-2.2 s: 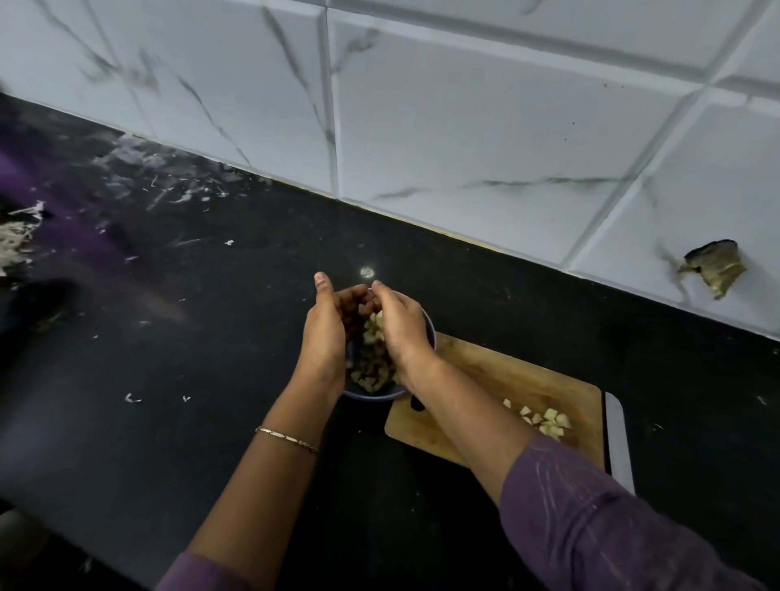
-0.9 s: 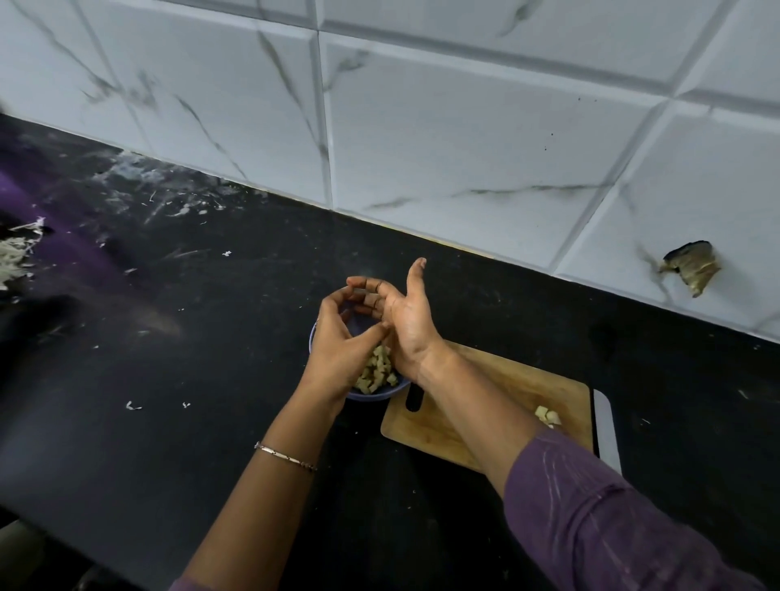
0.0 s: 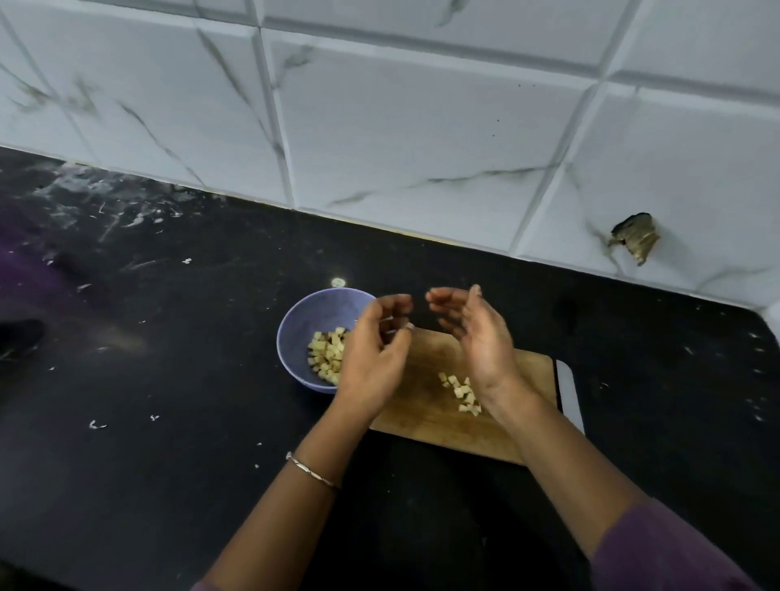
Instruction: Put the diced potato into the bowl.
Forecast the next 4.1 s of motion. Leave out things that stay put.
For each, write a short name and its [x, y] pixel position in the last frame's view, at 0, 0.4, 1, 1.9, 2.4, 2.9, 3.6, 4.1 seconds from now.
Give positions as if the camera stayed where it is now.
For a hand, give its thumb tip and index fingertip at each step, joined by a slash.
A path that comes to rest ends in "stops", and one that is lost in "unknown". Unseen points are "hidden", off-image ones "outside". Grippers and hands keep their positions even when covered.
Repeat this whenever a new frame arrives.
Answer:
handful of diced potato: [462, 394] [499, 401] [493, 391] [488, 379] [493, 376] [497, 372] [358, 309] hidden
left hand: [405, 325]/[409, 297] [447, 390]/[448, 353] [432, 369]/[429, 332] [435, 376]/[442, 349] [436, 373]/[446, 348] [441, 369]/[452, 345] [331, 276]/[365, 281] [265, 282]/[302, 288]
right hand: [473, 288]/[433, 294] [492, 403]/[528, 366] [450, 395]/[453, 366] [461, 381]/[468, 380] [461, 385]/[463, 375] [470, 355]/[470, 362] [347, 272]/[336, 291] [349, 262]/[316, 315]

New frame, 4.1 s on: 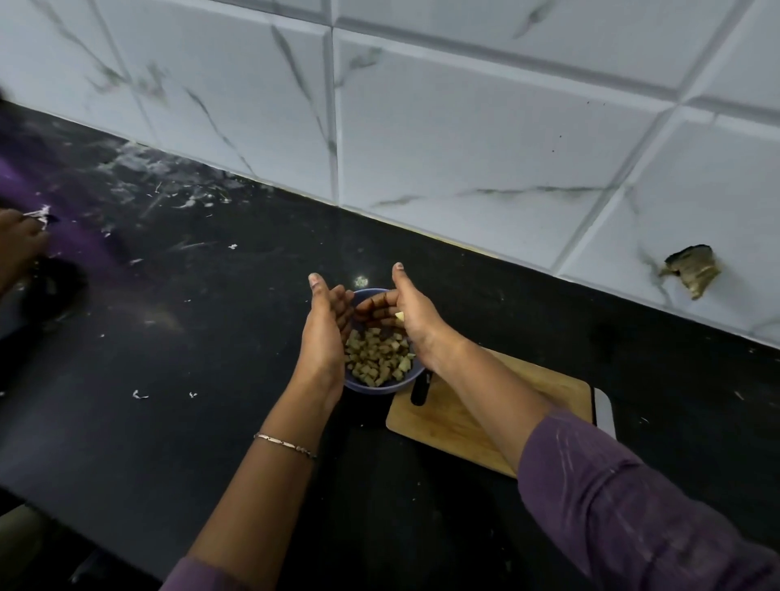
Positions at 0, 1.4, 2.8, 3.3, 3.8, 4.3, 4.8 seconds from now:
handful of diced potato: hidden [543, 423] [520, 409] [526, 406] [521, 411] [507, 352] [401, 321]
left hand: [317, 276]/[347, 285] [447, 309]/[454, 302] [491, 395]/[498, 377] [490, 389]/[496, 375] [495, 384]/[503, 373] [486, 334]/[499, 329] [355, 285]/[375, 293]
right hand: [397, 265]/[358, 314] [499, 353]/[491, 341] [510, 408]/[507, 397] [524, 441]/[505, 381] [523, 406]/[509, 395] [503, 350]/[494, 338] [394, 299]/[387, 303]

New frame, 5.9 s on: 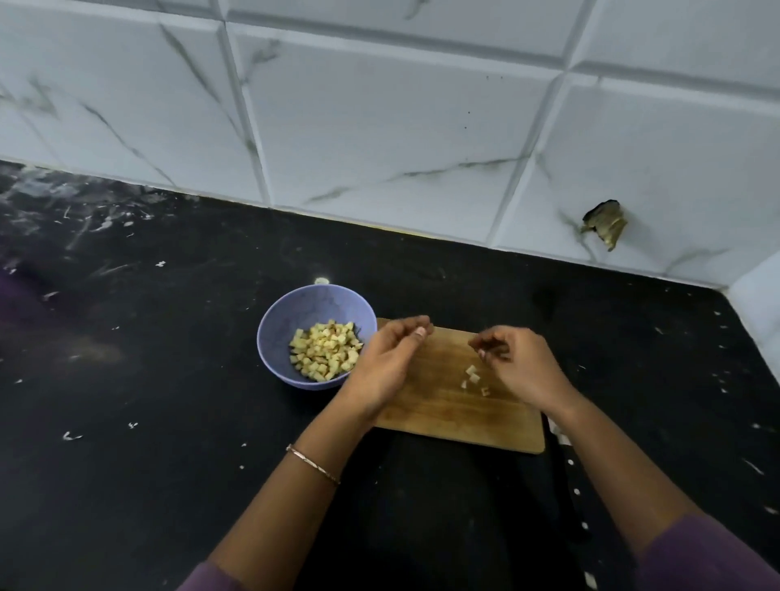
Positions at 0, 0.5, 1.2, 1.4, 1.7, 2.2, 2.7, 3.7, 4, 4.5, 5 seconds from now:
few diced potato pieces: [473, 379] [473, 376] [461, 383] [465, 385] [466, 385] [469, 385] [493, 379] [495, 382] [497, 390] [425, 327] [333, 312]
left hand: [421, 329]/[430, 319] [439, 376]/[439, 356] [433, 376]/[435, 357] [433, 375]/[437, 356] [433, 375]/[437, 356] [441, 380]/[442, 355] [470, 382]/[467, 370] [468, 389]/[473, 366] [469, 386]/[468, 374] [386, 316]/[387, 310] [299, 319]/[303, 313]
right hand: [479, 355]/[466, 340] [474, 382]/[472, 370] [460, 384]/[445, 369] [463, 389]/[449, 361] [462, 393]/[446, 373] [473, 384]/[468, 376] [491, 378]/[494, 368] [492, 381]/[496, 372] [493, 387]/[498, 379] [418, 334]/[431, 318] [331, 311]/[329, 306]

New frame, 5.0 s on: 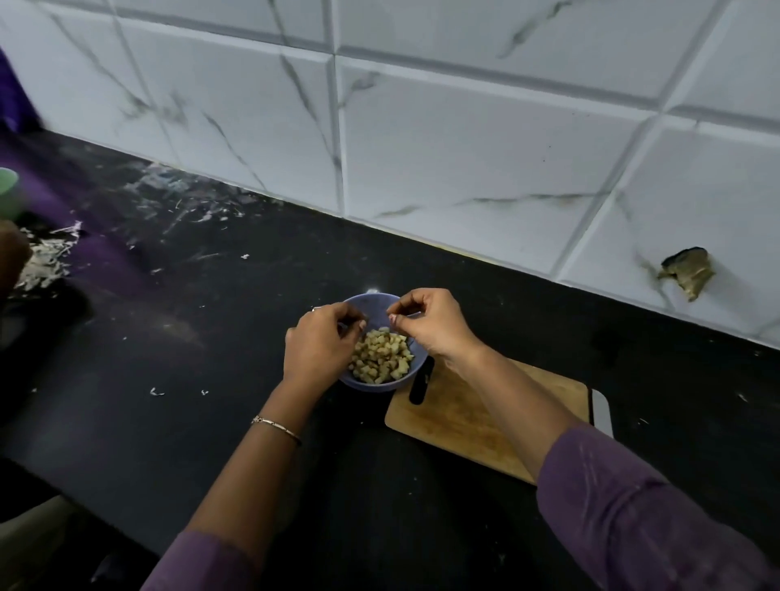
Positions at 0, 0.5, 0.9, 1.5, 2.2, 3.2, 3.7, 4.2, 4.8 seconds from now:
wooden cutting board: [491, 414] [491, 414] [491, 414] [496, 411] [503, 390] [502, 389] [507, 378] [513, 384] [513, 387]
black-handled kitchen knife: [602, 414] [602, 414] [602, 414] [602, 414] [613, 487] [521, 394] [530, 384] stops
left hand: [360, 323]/[364, 317] [381, 323]/[386, 310] [459, 379]/[466, 360] [435, 442]/[437, 402] [445, 417]/[459, 387] [448, 419]/[463, 384] [451, 408]/[470, 371] [465, 395]/[484, 361] [344, 348]/[318, 321]
right hand: [390, 319]/[390, 314] [418, 321]/[409, 312] [514, 373]/[501, 367] [541, 486]/[563, 456] [593, 515]/[632, 509] [539, 422]/[549, 415] [542, 420]/[566, 398] [523, 406]/[545, 378] [406, 340]/[431, 325]

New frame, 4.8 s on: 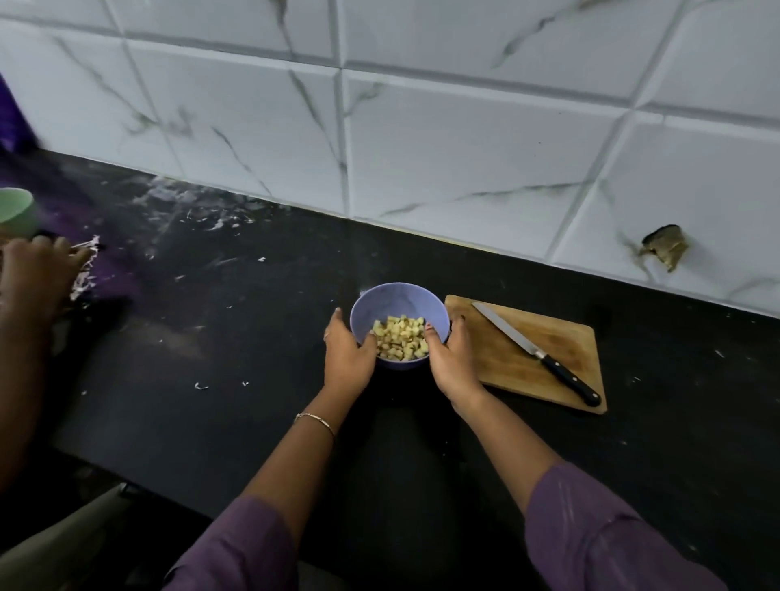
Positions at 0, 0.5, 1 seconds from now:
blue plastic bowl: [400, 325] [436, 338] [534, 412]
left hand: [372, 333]/[343, 312] [402, 353]/[390, 328] [495, 414]/[486, 386]
right hand: [427, 322]/[446, 308] [469, 361]/[483, 327] [568, 438]/[596, 405]

